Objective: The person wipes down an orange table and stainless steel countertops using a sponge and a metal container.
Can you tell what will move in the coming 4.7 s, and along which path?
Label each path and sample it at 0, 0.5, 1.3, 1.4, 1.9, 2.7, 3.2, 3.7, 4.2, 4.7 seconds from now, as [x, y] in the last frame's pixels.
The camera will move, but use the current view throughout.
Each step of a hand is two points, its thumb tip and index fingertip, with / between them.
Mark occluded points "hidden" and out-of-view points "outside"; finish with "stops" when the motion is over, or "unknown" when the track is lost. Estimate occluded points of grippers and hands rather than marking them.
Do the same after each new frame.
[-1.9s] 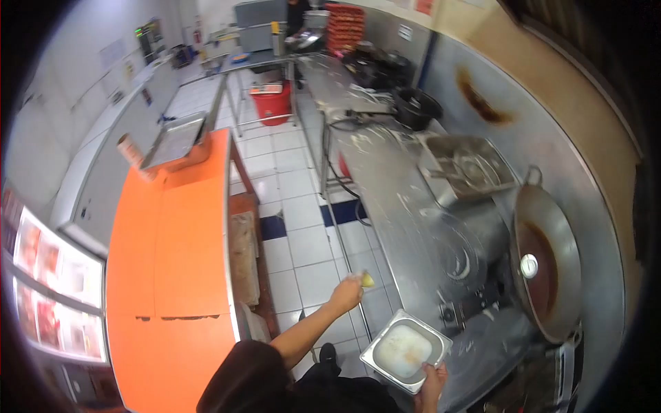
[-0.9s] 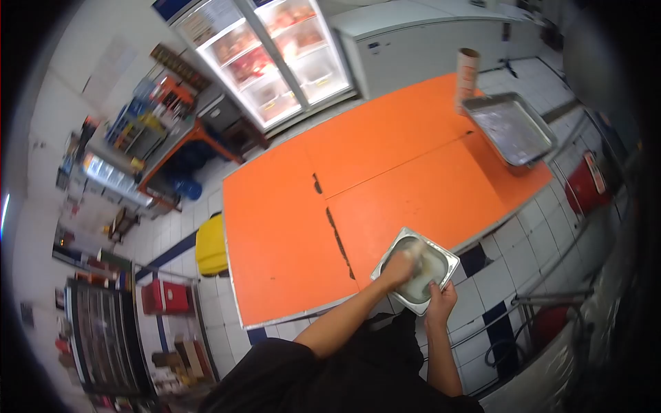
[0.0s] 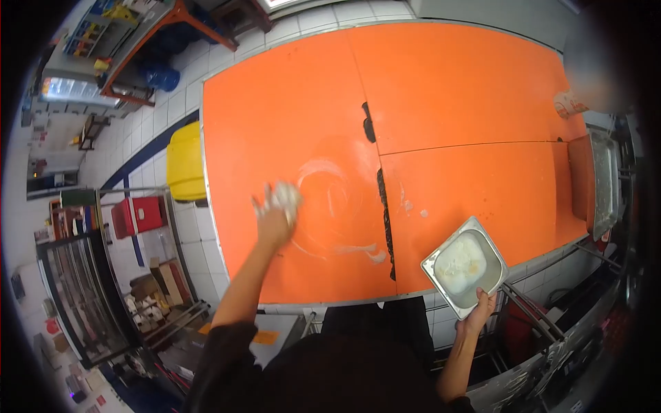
yellow soapy sponge: [287, 195] [248, 241] [349, 288] [316, 276] [327, 227] [334, 219] [341, 223] [311, 262] [301, 245] [324, 181]
small square metal container: [465, 267] [461, 249] [461, 238] [463, 240] hidden hidden hidden [463, 236] [473, 239] [474, 238]
left hand: [295, 204]/[290, 188] [264, 244]/[256, 232] [358, 296]/[351, 277] [326, 284]/[313, 269] [334, 226]/[327, 221] [345, 214]/[344, 209] [352, 219]/[350, 214] [322, 266]/[322, 258] [301, 250]/[298, 238] [319, 192]/[319, 170]
right hand: [480, 289]/[484, 280] [483, 265]/[482, 257] [495, 252]/[484, 242] [491, 253]/[478, 244] [456, 246]/[451, 240] [449, 238]/[447, 227] [454, 240]/[451, 230] [472, 248]/[466, 242] [489, 252]/[481, 243] [490, 257]/[484, 249]

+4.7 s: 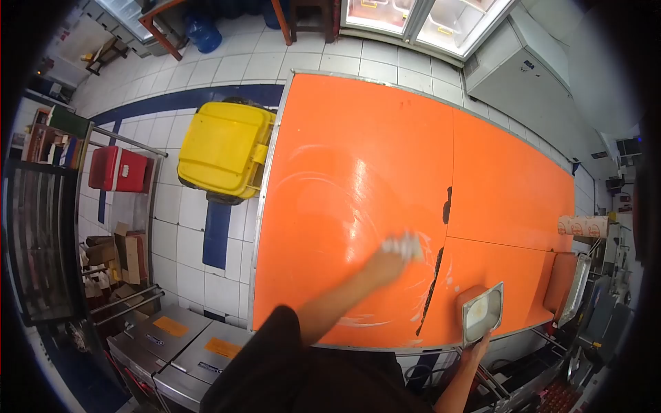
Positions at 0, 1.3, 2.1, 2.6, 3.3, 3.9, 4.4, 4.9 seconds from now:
yellow soapy sponge: [407, 247] [452, 326] [397, 270] [368, 124] [401, 93] [391, 81] [364, 75] [302, 154]
small square metal container: [482, 313] [442, 339] [457, 314] [457, 308] [455, 311] [449, 313] [458, 309] [461, 308]
left hand: [398, 254]/[406, 235] [447, 334]/[454, 318] [411, 284]/[404, 270] [376, 126]/[371, 121] [407, 102]/[410, 102] [398, 94]/[398, 90] [369, 77]/[370, 73] [307, 159]/[308, 152]
right hand: [493, 329]/[485, 321] [461, 342]/[452, 346] [479, 324]/[470, 324] [481, 320]/[472, 319] [480, 317]/[477, 315] [473, 321]/[470, 323] [481, 311]/[474, 314] [483, 308]/[478, 307]

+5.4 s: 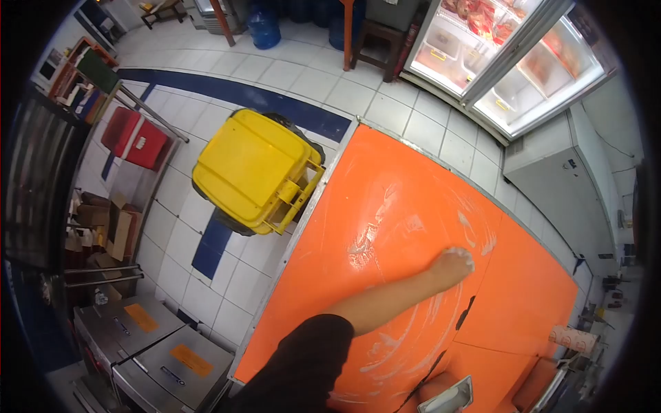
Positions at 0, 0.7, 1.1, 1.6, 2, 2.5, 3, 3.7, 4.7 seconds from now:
yellow soapy sponge: [462, 258] [314, 263] [402, 136] [436, 171] [456, 196] [368, 181] [412, 239] [382, 170] [449, 199]
left hand: [459, 262]/[462, 260] [320, 268]/[322, 261] [407, 142]/[408, 140] [439, 182]/[439, 176] [460, 202]/[462, 200] [386, 189]/[381, 188] [414, 246]/[414, 244] [394, 177]/[387, 181] [451, 212]/[447, 211]

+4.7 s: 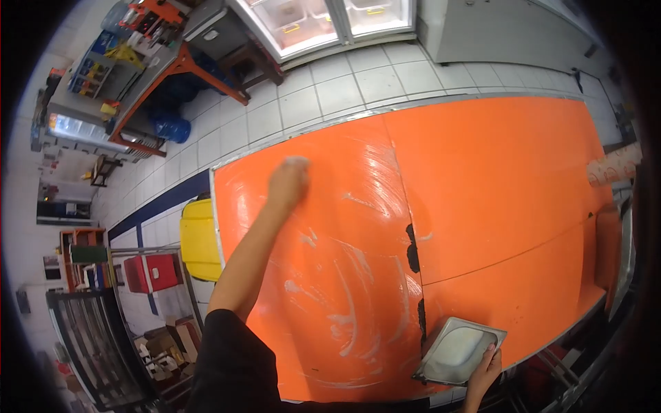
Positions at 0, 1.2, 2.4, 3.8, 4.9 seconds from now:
yellow soapy sponge: [296, 165] [306, 135] [360, 275] [536, 332] [516, 321]
small square metal container: [461, 352] [458, 349] [500, 388] [559, 355] [569, 338]
left hand: [308, 173]/[307, 175] [319, 143]/[315, 145] [366, 291]/[360, 277] [531, 341]/[537, 329] [515, 324]/[512, 322]
right hand: [493, 346]/[485, 357] [494, 346]/[486, 357] [517, 404]/[514, 390] [576, 359]/[570, 357] [584, 334]/[577, 338]

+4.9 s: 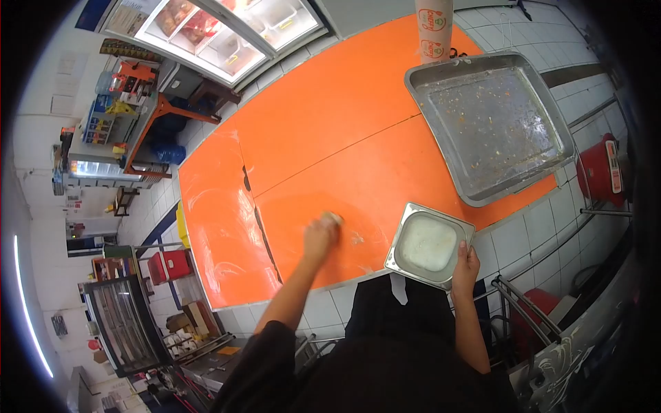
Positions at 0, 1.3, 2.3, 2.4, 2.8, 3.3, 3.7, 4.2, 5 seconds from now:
yellow soapy sponge: [332, 221] [401, 233] [392, 150] [404, 165] [408, 153] [401, 141] [394, 140] [344, 211] [251, 258]
small square metal container: [429, 246] [390, 232] [470, 258] [469, 255] [462, 253] [463, 251] [457, 248] [461, 259] [484, 291]
left hand: [330, 223]/[327, 221] [401, 237]/[404, 223] [390, 157]/[392, 155] [407, 167]/[408, 166] [407, 164]/[405, 162] [407, 162]/[409, 154] [395, 152]/[397, 147] [351, 218]/[354, 209] [257, 252]/[252, 246]
right hand: [465, 242]/[454, 249] [421, 232]/[419, 243] [498, 274]/[489, 280] [498, 271]/[489, 275] [489, 272]/[481, 273] [491, 266]/[483, 275] [487, 262]/[479, 273] [485, 273]/[483, 270] [494, 308]/[500, 298]

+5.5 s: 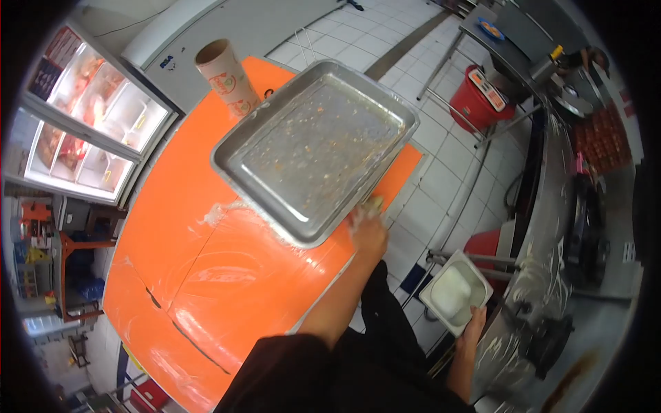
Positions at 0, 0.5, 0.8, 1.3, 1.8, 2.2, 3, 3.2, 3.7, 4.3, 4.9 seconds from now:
yellow soapy sponge: [371, 210] [243, 266] [261, 269] [297, 274] [386, 183] [405, 163] [331, 83] [281, 58] [195, 115] [202, 98] [125, 122]
small square metal container: [455, 292] [463, 251] [459, 242] [477, 222] [503, 140] [473, 88] [352, 14] [315, 6] [214, 25] [153, 77] [124, 114]
left hand: [378, 215]/[372, 200] [255, 264]/[245, 263] [343, 223]/[338, 215] [299, 265]/[283, 266] [396, 191]/[388, 178] [413, 163]/[401, 160] [337, 79]/[327, 83] [289, 54]/[279, 58] [198, 107]/[189, 121] [201, 97]/[199, 108] [128, 115]/[126, 125]
right hand: [472, 307]/[476, 298] [483, 257]/[483, 250] [481, 246]/[480, 238] [497, 227]/[495, 220] [520, 142]/[517, 139] [488, 85]/[484, 83] [361, 6]/[356, 6] outside [215, 13]/[209, 18] [152, 73]/[152, 75] [117, 118]/[118, 119]

